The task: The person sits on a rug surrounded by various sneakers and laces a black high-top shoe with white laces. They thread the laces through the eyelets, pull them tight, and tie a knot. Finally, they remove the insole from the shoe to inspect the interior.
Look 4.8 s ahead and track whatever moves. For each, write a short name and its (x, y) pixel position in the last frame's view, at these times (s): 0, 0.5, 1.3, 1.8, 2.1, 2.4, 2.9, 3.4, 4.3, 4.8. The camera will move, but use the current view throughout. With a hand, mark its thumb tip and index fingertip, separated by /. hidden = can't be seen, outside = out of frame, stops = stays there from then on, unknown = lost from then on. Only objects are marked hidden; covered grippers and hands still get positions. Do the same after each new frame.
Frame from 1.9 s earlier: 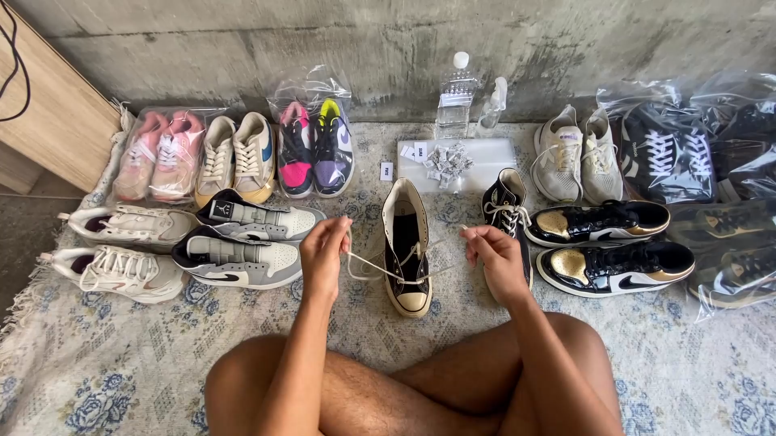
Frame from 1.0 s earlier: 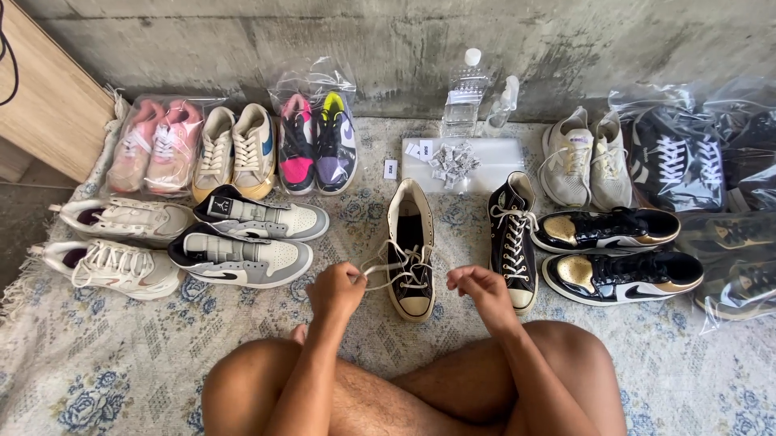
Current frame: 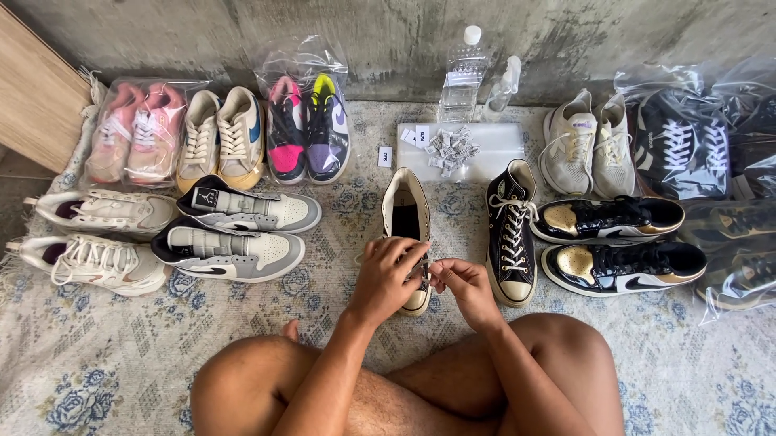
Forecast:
white shoelace: (418, 271) (414, 268) (403, 255) (397, 259) (394, 257) (389, 239) (391, 233) (392, 244) (419, 270) (426, 282)
left hand: (420, 268)/(430, 245) (399, 249)/(404, 243) (340, 227)/(340, 220) (280, 218)/(273, 211) (235, 220)/(227, 220) (230, 223)/(227, 226) (251, 227)/(253, 231) (301, 220)/(299, 213) (397, 248)/(404, 242) (399, 277)/(394, 276)
right hand: (435, 265)/(431, 275) (435, 276)/(430, 287) (467, 281)/(462, 288) (474, 282)/(473, 299) (480, 275)/(481, 295) (486, 244)/(478, 249) (536, 235)/(528, 237) (487, 241)/(487, 243) (436, 259)/(433, 262) (473, 242)/(473, 253)

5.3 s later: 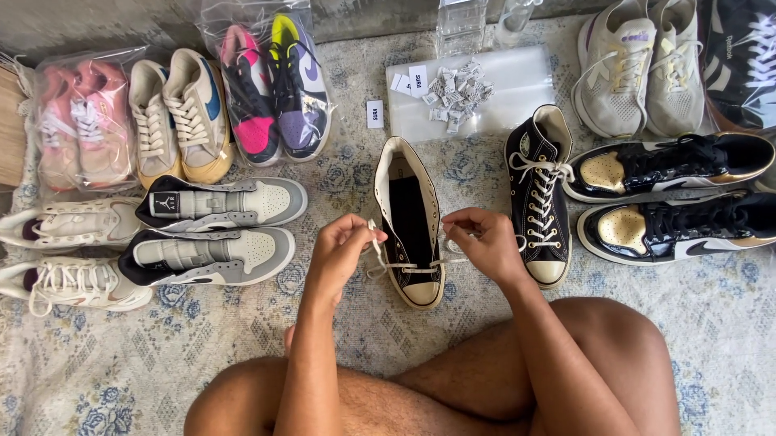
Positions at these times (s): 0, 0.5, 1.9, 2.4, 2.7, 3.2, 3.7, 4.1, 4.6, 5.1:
white shoelace: (418, 266) (416, 266) (403, 251) (420, 231) (416, 235) (421, 242) (412, 247) (398, 245) (402, 248) (410, 246)
left hand: (373, 235)/(377, 237) (387, 228)/(389, 228) (373, 225)/(343, 209) (425, 260)/(418, 255) (417, 265)/(411, 261) (418, 253)/(422, 251) (404, 235)/(405, 234) (364, 215)/(368, 215) (381, 235)/(381, 234) (407, 241)/(408, 243)
right hand: (450, 230)/(445, 223) (446, 226)/(432, 210) (405, 269)/(408, 222) (419, 239)/(439, 193) (427, 237)/(440, 191) (422, 245)/(434, 192) (408, 259)/(424, 195) (414, 263)/(409, 232) (422, 260)/(419, 214) (414, 258)/(420, 203)

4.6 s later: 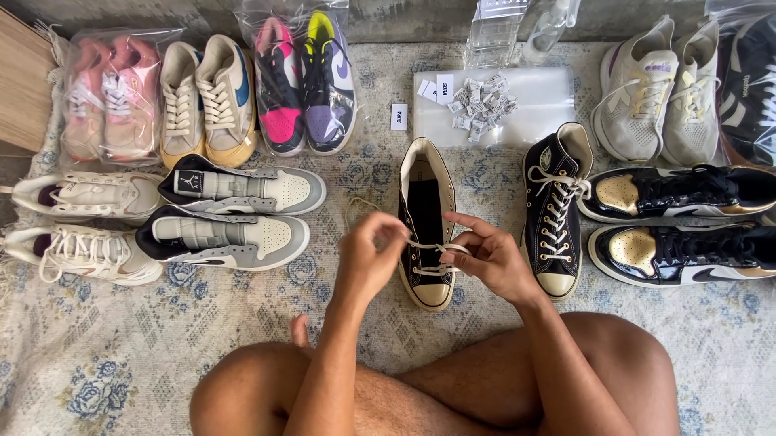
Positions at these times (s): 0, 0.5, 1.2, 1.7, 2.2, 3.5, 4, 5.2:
white shoelace: (427, 247) (434, 245) (439, 254) (443, 257) (454, 241) (413, 240) (413, 241) (433, 228)
left hand: (406, 232)/(405, 231) (431, 240)/(431, 242) (415, 261)/(427, 255) (428, 271)/(430, 271) (452, 249)/(461, 250) (347, 196)/(350, 184) (316, 192)/(318, 182) (438, 258)/(443, 253)
right hand: (446, 260)/(446, 214) (439, 257)/(448, 204) (472, 230)/(479, 192) (477, 235)/(477, 189) (471, 238)/(468, 192) (435, 264)/(435, 265) (463, 271)/(460, 273) (454, 237)/(453, 238)

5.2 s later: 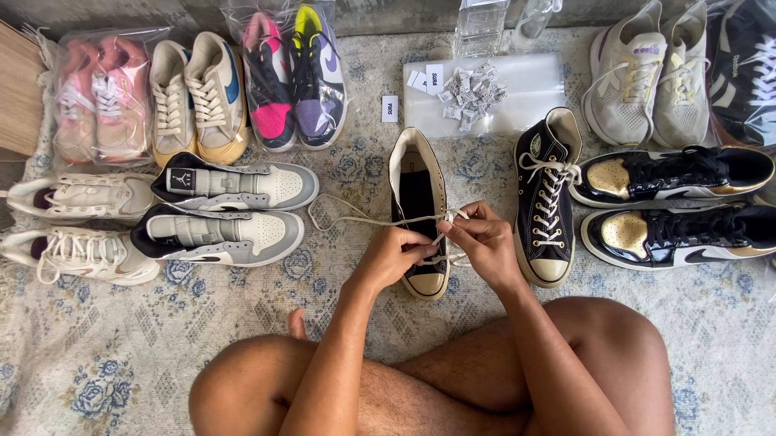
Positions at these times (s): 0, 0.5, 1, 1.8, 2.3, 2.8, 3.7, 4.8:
white shoelace: (424, 220) (425, 221) (442, 224) (450, 221) (452, 244) (456, 232) (456, 251) (457, 243)
left hand: (429, 250)/(434, 245) (434, 278)/(443, 277) (443, 239)/(445, 202) (463, 250)/(465, 246) (428, 294)/(430, 291) (456, 255)/(453, 230) (414, 339)/(406, 341) (450, 251)/(444, 254)
right hand: (445, 228)/(444, 230) (445, 221)/(445, 225) (452, 221)/(447, 222) (484, 198)/(476, 198) (472, 206)/(467, 205) (449, 222)/(447, 219) (482, 208)/(479, 207) (449, 223)/(445, 226)

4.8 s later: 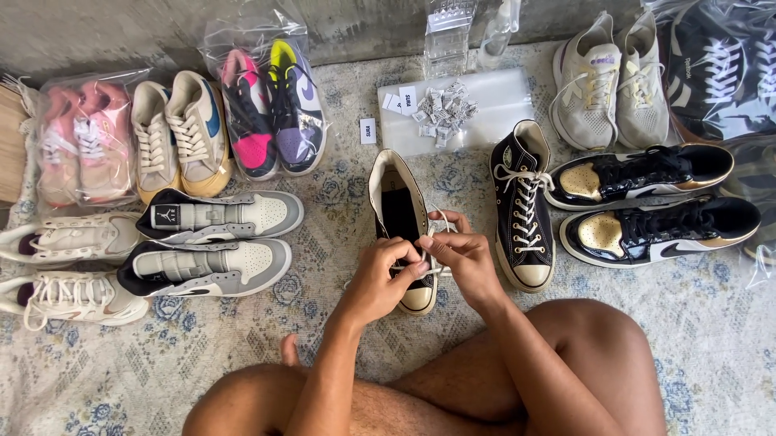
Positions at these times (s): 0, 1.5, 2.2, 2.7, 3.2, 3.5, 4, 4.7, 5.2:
white shoelace: (432, 260) (427, 245) (391, 259) (395, 277) (392, 281) (400, 280) (433, 266) (400, 248) (392, 245)
left hand: (425, 268)/(420, 272) (420, 251)/(423, 247) (384, 231)/(387, 231) (335, 216)/(338, 212) (371, 226)/(373, 224) (389, 238)/(395, 236) (436, 272)/(430, 260) (373, 225)/(372, 220) (348, 224)/(353, 227)
right hand: (422, 241)/(419, 244) (404, 260)/(401, 256) (386, 284)/(383, 275) (466, 237)/(459, 222) (417, 277)/(425, 276) (425, 274)/(429, 279) (437, 254)/(437, 269) (448, 256)/(448, 272) (448, 260)/(445, 267)

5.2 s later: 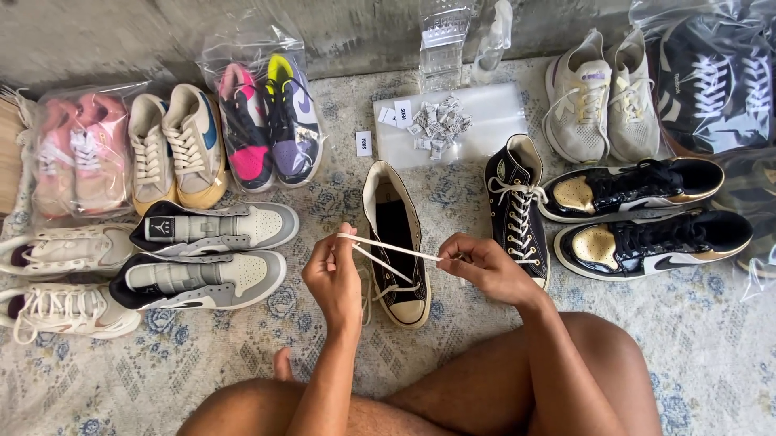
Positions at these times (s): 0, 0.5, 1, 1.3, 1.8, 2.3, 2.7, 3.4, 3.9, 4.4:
white shoelace: (390, 252) (389, 251) (389, 252) (388, 253) (393, 259) (407, 260) (432, 269) (370, 250) (371, 240) (406, 250)
left hand: (347, 231)/(351, 235) (357, 231)/(357, 234) (352, 230)/(355, 233) (349, 229)/(350, 231) (343, 227)/(350, 232) (377, 246)/(368, 210) (416, 262)/(426, 254) (272, 223)/(266, 216) (264, 228)/(261, 223) (326, 235)/(340, 212)
right hand: (445, 267)/(443, 274) (437, 265)/(436, 258) (444, 267)/(445, 260) (435, 280)/(444, 275) (460, 296)/(464, 294) (460, 283)/(461, 282) (444, 285)/(444, 285) (462, 271)/(462, 272) (488, 247)/(497, 258) (583, 220)/(582, 235)

